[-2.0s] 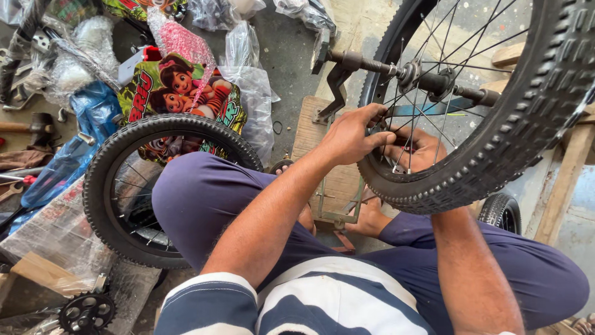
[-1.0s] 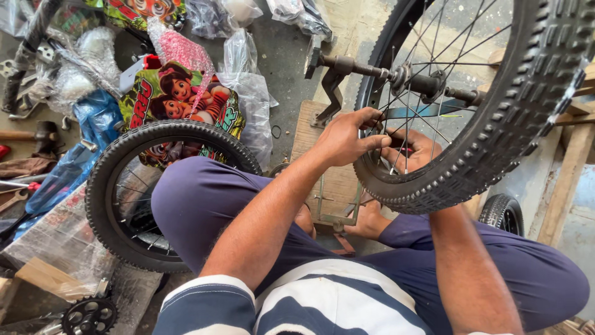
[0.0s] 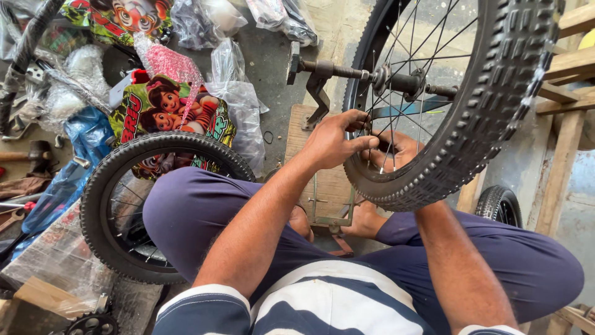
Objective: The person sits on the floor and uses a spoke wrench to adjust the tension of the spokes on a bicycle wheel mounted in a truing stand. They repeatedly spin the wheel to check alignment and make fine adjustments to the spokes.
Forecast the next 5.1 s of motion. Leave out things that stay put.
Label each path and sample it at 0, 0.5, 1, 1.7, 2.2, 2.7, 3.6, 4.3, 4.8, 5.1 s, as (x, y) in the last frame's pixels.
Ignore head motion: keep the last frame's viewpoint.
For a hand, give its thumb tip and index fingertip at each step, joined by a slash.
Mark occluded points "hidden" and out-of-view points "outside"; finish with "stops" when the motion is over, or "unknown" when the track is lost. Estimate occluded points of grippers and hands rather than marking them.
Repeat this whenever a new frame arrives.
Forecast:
black spoked bicycle wheel with knobby tire: (430, 87) (427, 84) (426, 87) (425, 92) (423, 87) (420, 82) (421, 83) (415, 79) (416, 81) (419, 84)
small round metal spoke wrench: (369, 136) (370, 133) (367, 136) (381, 144) (372, 142) (377, 145) (372, 141) (364, 147) hidden hidden
left hand: (375, 142)/(365, 117) (374, 144)/(363, 116) (375, 145)/(363, 116) (377, 143)/(366, 116) (367, 120)/(370, 108) (364, 121)/(365, 109) (366, 127)/(368, 115) (360, 137)/(368, 128) (369, 156)/(370, 143) (374, 146)/(362, 132)
right hand: (367, 153)/(374, 136) (370, 151)/(373, 132) (372, 146)/(369, 136) (364, 151)/(374, 136) (373, 151)/(370, 135) (371, 152)/(379, 137) (377, 143)/(377, 129) (367, 156)/(363, 135) (370, 193)/(371, 160) (356, 199)/(357, 185)

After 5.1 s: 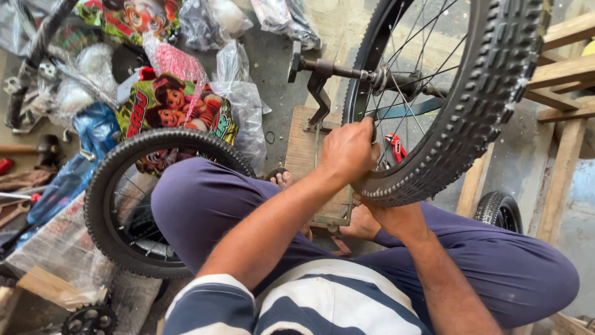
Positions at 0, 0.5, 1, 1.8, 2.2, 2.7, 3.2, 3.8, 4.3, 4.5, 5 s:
black spoked bicycle wheel with knobby tire: (426, 86) (430, 87) (434, 84) (424, 89) (405, 86) (405, 86) (395, 81) (415, 68) (413, 70) (419, 76) (410, 72)
small round metal spoke wrench: hidden hidden hidden hidden hidden hidden hidden (454, 179) (464, 173) (469, 170) (484, 161)
left hand: (378, 147)/(367, 133) (385, 168)/(380, 151) (378, 152)/(377, 136) (387, 160)/(382, 151) (372, 159)/(377, 146) (343, 134)/(353, 133) (342, 128)/(330, 123) (338, 95)/(314, 75) (345, 102)/(325, 103) stops
right hand: (357, 198)/(359, 184) (371, 208)/(376, 195) (369, 208)/(376, 195) (380, 213)/(389, 194) (386, 221)/(400, 203) (403, 203)/(396, 185) (373, 169)/(371, 154) (468, 148)/(460, 154) (378, 195)/(406, 160) (371, 199)/(367, 187) (515, 158)/(496, 125)

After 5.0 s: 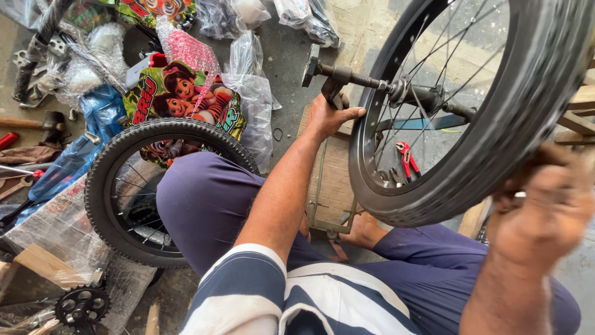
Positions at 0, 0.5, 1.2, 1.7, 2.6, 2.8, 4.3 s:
small round metal spoke wrench: (514, 197) hidden hidden (498, 203) hidden hidden hidden
left hand: (363, 113)/(344, 111) (362, 112)/(344, 109) (364, 111)/(345, 110) (364, 111)/(346, 106) (364, 111)/(347, 102) (364, 111)/(347, 104) (364, 111)/(347, 96)
right hand: (550, 201)/(528, 162) (367, 207)/(369, 195) (383, 204)/(382, 193) (537, 198)/(507, 177) (374, 207)/(374, 196) (377, 207)/(377, 195) (357, 209)/(361, 194)

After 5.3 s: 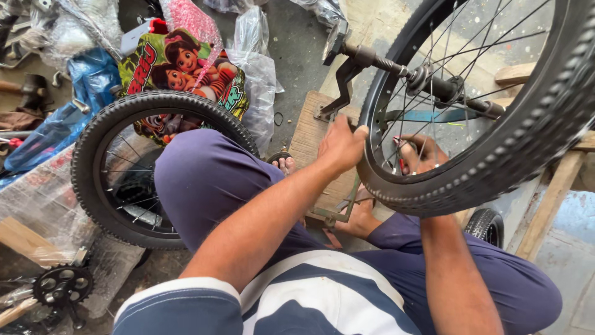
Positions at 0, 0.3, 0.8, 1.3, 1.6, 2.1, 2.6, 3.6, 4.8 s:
small round metal spoke wrench: (398, 142) (387, 125) (382, 126) (383, 127) (381, 124) (387, 124) (382, 128) (391, 138) (388, 139)
left hand: (366, 130)/(346, 124) (366, 131)/(352, 131) (367, 132)/(352, 131) (368, 132)/(352, 131) (367, 132)/(353, 132) (368, 131)/(353, 132) (370, 129)/(355, 127) (401, 133)/(394, 104) (403, 132)/(395, 106)
right hand: (404, 143)/(405, 138) (392, 125)/(392, 113) (383, 134)/(390, 118) (384, 130)/(386, 117) (382, 130)/(387, 116) (380, 128)/(391, 121) (382, 132)/(387, 119) (388, 148)/(394, 138) (389, 150)/(395, 138)

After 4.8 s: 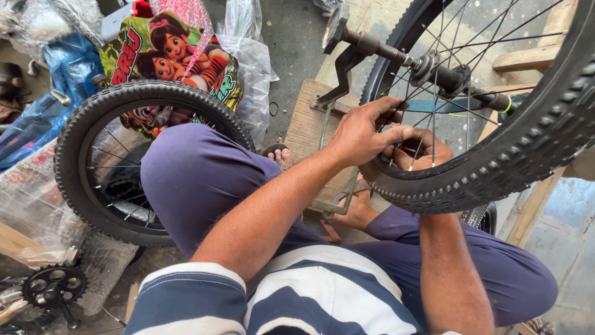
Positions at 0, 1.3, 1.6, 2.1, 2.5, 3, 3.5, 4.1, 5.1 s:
black spoked bicycle wheel with knobby tire: (469, 81) (469, 89) (464, 96) (446, 89) (444, 90) (410, 91) (406, 97) (419, 92) (457, 89)
small round metal spoke wrench: (392, 136) (386, 149) (406, 142) hidden hidden hidden hidden hidden hidden
left hand: (409, 129)/(400, 102) (372, 125)/(360, 102) (377, 130)/(356, 121) (372, 132)/(359, 122) (373, 134)/(362, 127) (372, 136)/(362, 133) (363, 137)/(357, 135) (364, 132)/(359, 129) (360, 94)/(343, 88)
right hand: (393, 147)/(399, 135) (391, 153)/(390, 135) (408, 138)/(411, 125) (380, 135)/(388, 124) (386, 134)/(387, 123) (382, 144)/(394, 133) (390, 134)/(385, 125) (386, 146)/(394, 138) (432, 172)/(425, 170)

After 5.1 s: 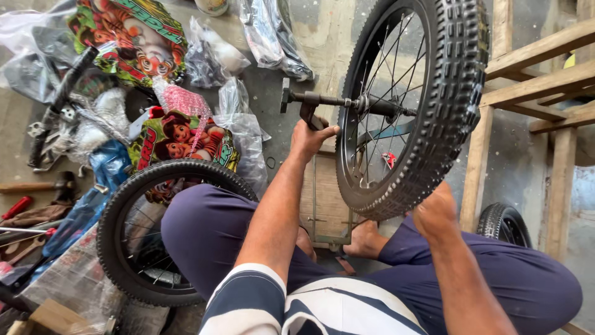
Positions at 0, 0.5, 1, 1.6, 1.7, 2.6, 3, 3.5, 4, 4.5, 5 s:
black spoked bicycle wheel with knobby tire: (404, 109) (399, 103) (400, 110) (398, 109) (396, 106) (400, 111) (384, 105) (372, 107) (390, 98) stops
right hand: (409, 182)/(402, 181) (443, 189)/(452, 144) (367, 219)/(367, 208) (455, 74)/(444, 79) (450, 85)/(426, 73) (372, 201)/(370, 185) (372, 204)/(373, 195) (395, 175)/(395, 168) (382, 152)/(374, 127) (370, 190)/(369, 169) (371, 190)/(373, 168)

